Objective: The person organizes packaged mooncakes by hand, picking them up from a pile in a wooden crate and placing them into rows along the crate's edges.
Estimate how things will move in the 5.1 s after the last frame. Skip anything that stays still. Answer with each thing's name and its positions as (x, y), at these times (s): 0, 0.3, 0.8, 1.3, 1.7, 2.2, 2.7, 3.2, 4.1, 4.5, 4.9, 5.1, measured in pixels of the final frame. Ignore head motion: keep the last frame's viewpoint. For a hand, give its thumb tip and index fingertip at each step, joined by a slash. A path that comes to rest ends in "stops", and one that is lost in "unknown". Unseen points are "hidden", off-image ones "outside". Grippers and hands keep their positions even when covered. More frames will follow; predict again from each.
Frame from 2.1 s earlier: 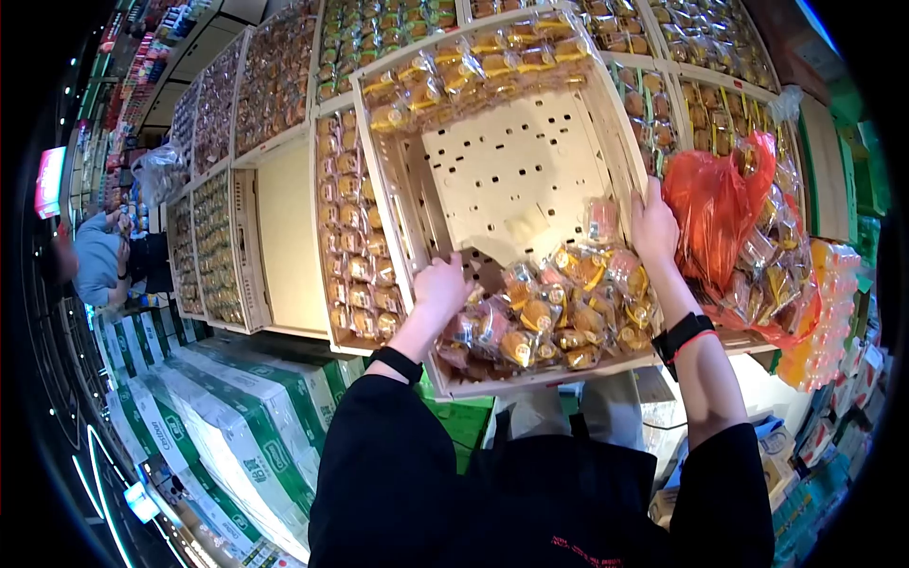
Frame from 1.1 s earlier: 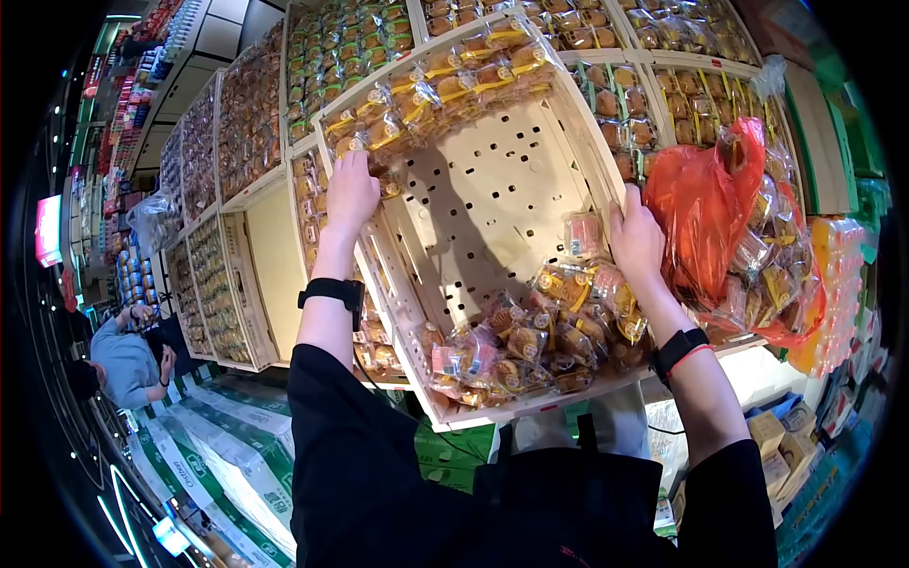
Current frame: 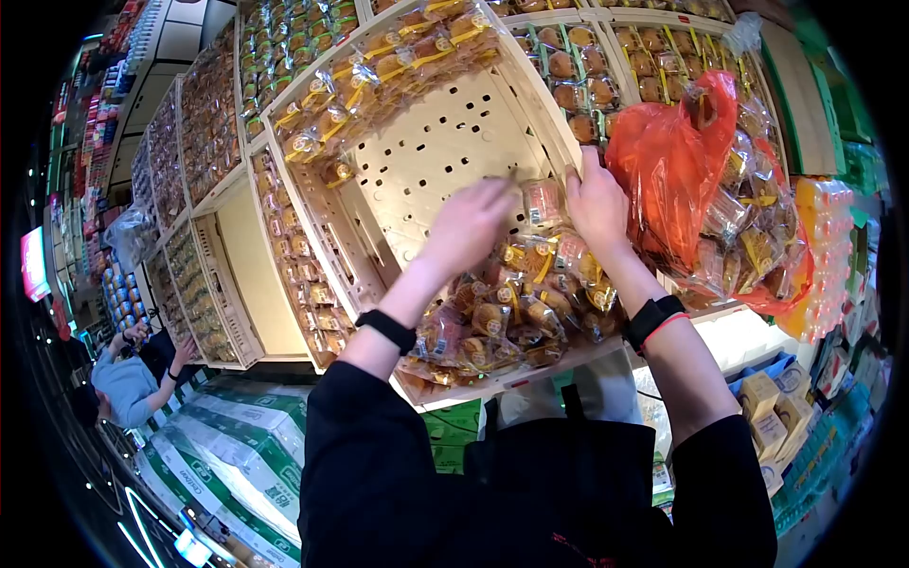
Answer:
perforated wooden crate: (443, 187) (439, 180) (444, 177) (443, 179) (442, 181) (438, 182) (439, 182) (437, 187) (447, 180) (445, 171) (454, 165) (452, 167)
yellow-wrapped mooncake: hidden (549, 207) (489, 179) (398, 160) (372, 154) (362, 151) stops
yellow-wrapped mooncake: hidden hidden hidden hidden hidden hidden (468, 291) (402, 139) (421, 125) (410, 122) stops
left hand: (490, 212)/(510, 188) (544, 207)/(550, 186) (484, 189)/(467, 154) (405, 166)/(395, 141) (409, 180)/(384, 144) (445, 227)/(430, 211) (483, 295)/(462, 283) (415, 156)/(397, 123) (438, 162)/(431, 133) (427, 160)/(418, 136) (547, 264)/(519, 235) (551, 268)/(522, 232)

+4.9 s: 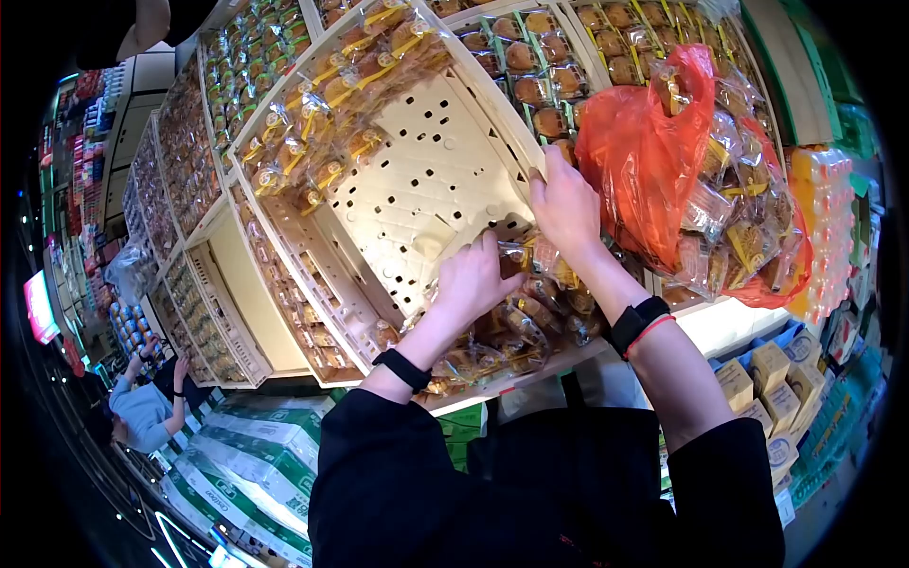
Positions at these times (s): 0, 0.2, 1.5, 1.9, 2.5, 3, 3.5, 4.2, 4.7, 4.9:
perforated wooden crate: (412, 185) (410, 187) (422, 186) (431, 181) (431, 183) (428, 182) (430, 186) (439, 188) stops
yellow-wrapped mooncake: (508, 258) (514, 258) (394, 124) stops
yellow-wrapped mooncake: hidden hidden hidden (499, 261) (494, 250) (438, 104) (436, 97) stops
yellow-wrapped mooncake: hidden hidden hidden hidden hidden hidden hidden hidden (491, 290) (493, 250)
left hand: (521, 272)/(490, 244) (527, 275)/(493, 242) (417, 146)/(404, 109) (461, 209)/(462, 162) (479, 262)/(478, 233) (435, 110)/(437, 107) (465, 125)/(459, 89) (454, 167)/(452, 139) (490, 319)/(487, 289) (476, 256)/(484, 236)

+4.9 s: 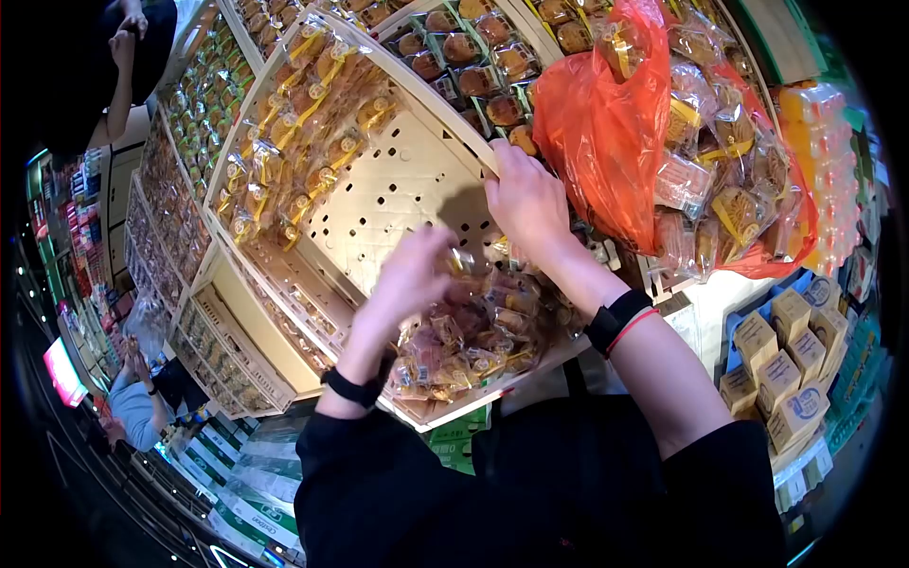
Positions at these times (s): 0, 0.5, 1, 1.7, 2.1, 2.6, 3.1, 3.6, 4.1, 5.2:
yellow-wrapped mooncake: (457, 263) (384, 95) (398, 103) (387, 91) (386, 88) (387, 90) (390, 96) stops
yellow-wrapped mooncake: hidden hidden hidden hidden hidden hidden hidden (428, 301) (402, 234) (288, 242)
left hand: (446, 268)/(452, 246) (394, 101)/(370, 76) (403, 120)/(370, 92) (410, 107)/(386, 76) (394, 110)/(389, 75) (391, 113)/(397, 78) (411, 227)/(405, 207) (435, 294)/(415, 289) (409, 267)/(381, 247) (272, 232)/(279, 234)

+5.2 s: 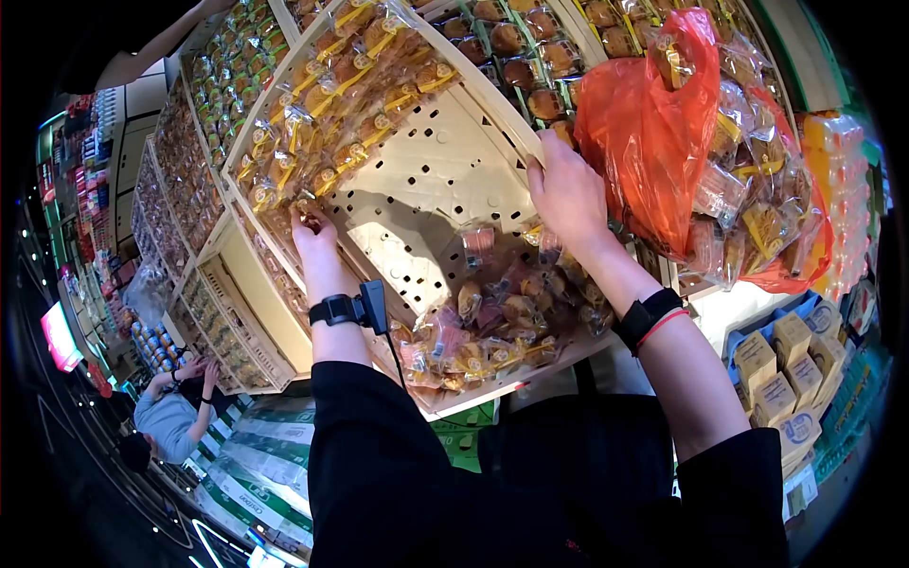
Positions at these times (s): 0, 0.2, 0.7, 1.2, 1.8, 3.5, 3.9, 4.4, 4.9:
yellow-wrapped mooncake: hidden hidden (467, 232) (437, 217) (327, 200) (320, 186) stops
yellow-wrapped mooncake: hidden hidden hidden hidden hidden (460, 259) (342, 161) (345, 154) (345, 154)
left hand: (291, 204)/(299, 207) (389, 209)/(388, 205) (475, 240)/(465, 215) (427, 232)/(417, 198) (307, 187)/(322, 189) (447, 268)/(455, 238) (353, 164)/(335, 145) (406, 187)/(388, 159) (548, 259)/(556, 223)

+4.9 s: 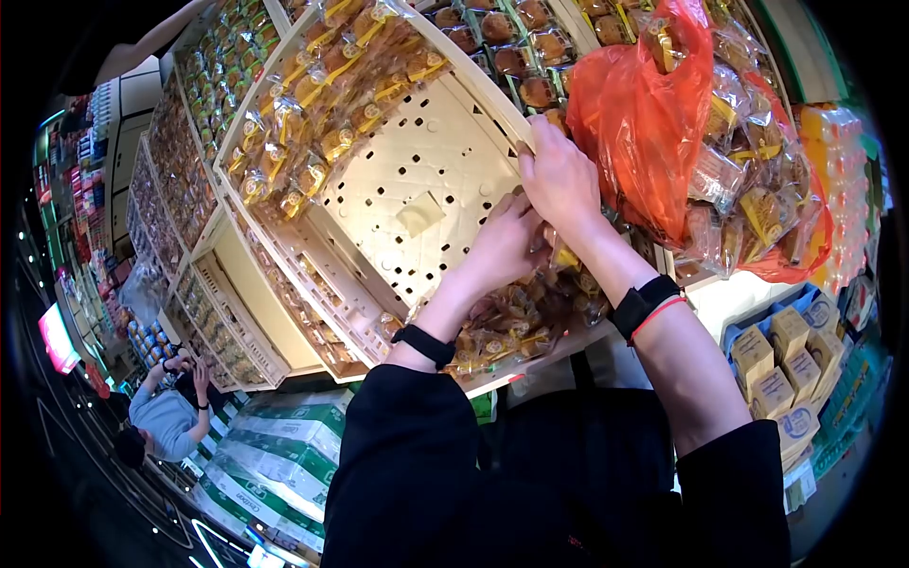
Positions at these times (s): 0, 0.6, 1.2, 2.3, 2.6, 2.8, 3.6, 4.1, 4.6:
perforated wooden crate: (409, 170) (411, 170) (409, 170) (409, 172) (410, 169) (409, 169) (398, 213) (391, 222) (386, 217)
yellow-wrapped mooncake: (537, 239) (475, 233) (407, 157) (359, 113) stops
yellow-wrapped mooncake: hidden (538, 227) (538, 227) (540, 236) (443, 127) (387, 84) (393, 80) stops
yellow-wrapped mooncake: hidden hidden hidden hidden (529, 214) (529, 214) (529, 214) (529, 207) (466, 155)
left hand: (541, 248)/(549, 211) (444, 240)/(450, 220) (410, 173)/(392, 144) (523, 241)/(545, 215) (439, 144)/(426, 115) (397, 89)/(380, 69) (346, 304)/(313, 288) (332, 298)/(326, 303) (334, 297)/(331, 302)
right hand: (528, 148)/(536, 131) (528, 149)/(537, 133) (527, 148)/(536, 135) (527, 148)/(536, 133) (527, 148)/(536, 134) (525, 145)/(535, 131) (521, 139)/(534, 124) (527, 226)/(506, 191) (465, 165)/(470, 159)

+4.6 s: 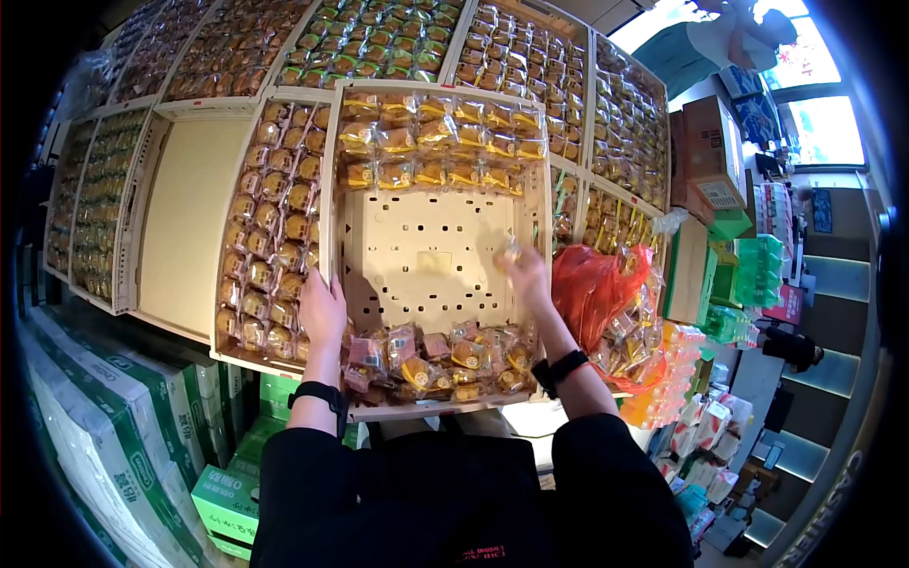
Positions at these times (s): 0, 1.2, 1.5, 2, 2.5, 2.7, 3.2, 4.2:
yellow-wrapped mooncake: (508, 253) (513, 195) (512, 180) stops
yellow-wrapped mooncake: hidden hidden hidden (402, 344) (402, 344) (405, 345) (429, 319) (446, 294)
right hand: (502, 257)/(507, 256) (511, 182)/(491, 199) (471, 193)/(479, 177) (487, 199)/(477, 170) (402, 327)/(406, 304) (391, 357)/(400, 330) (419, 313)/(437, 315) (446, 290)/(455, 281)

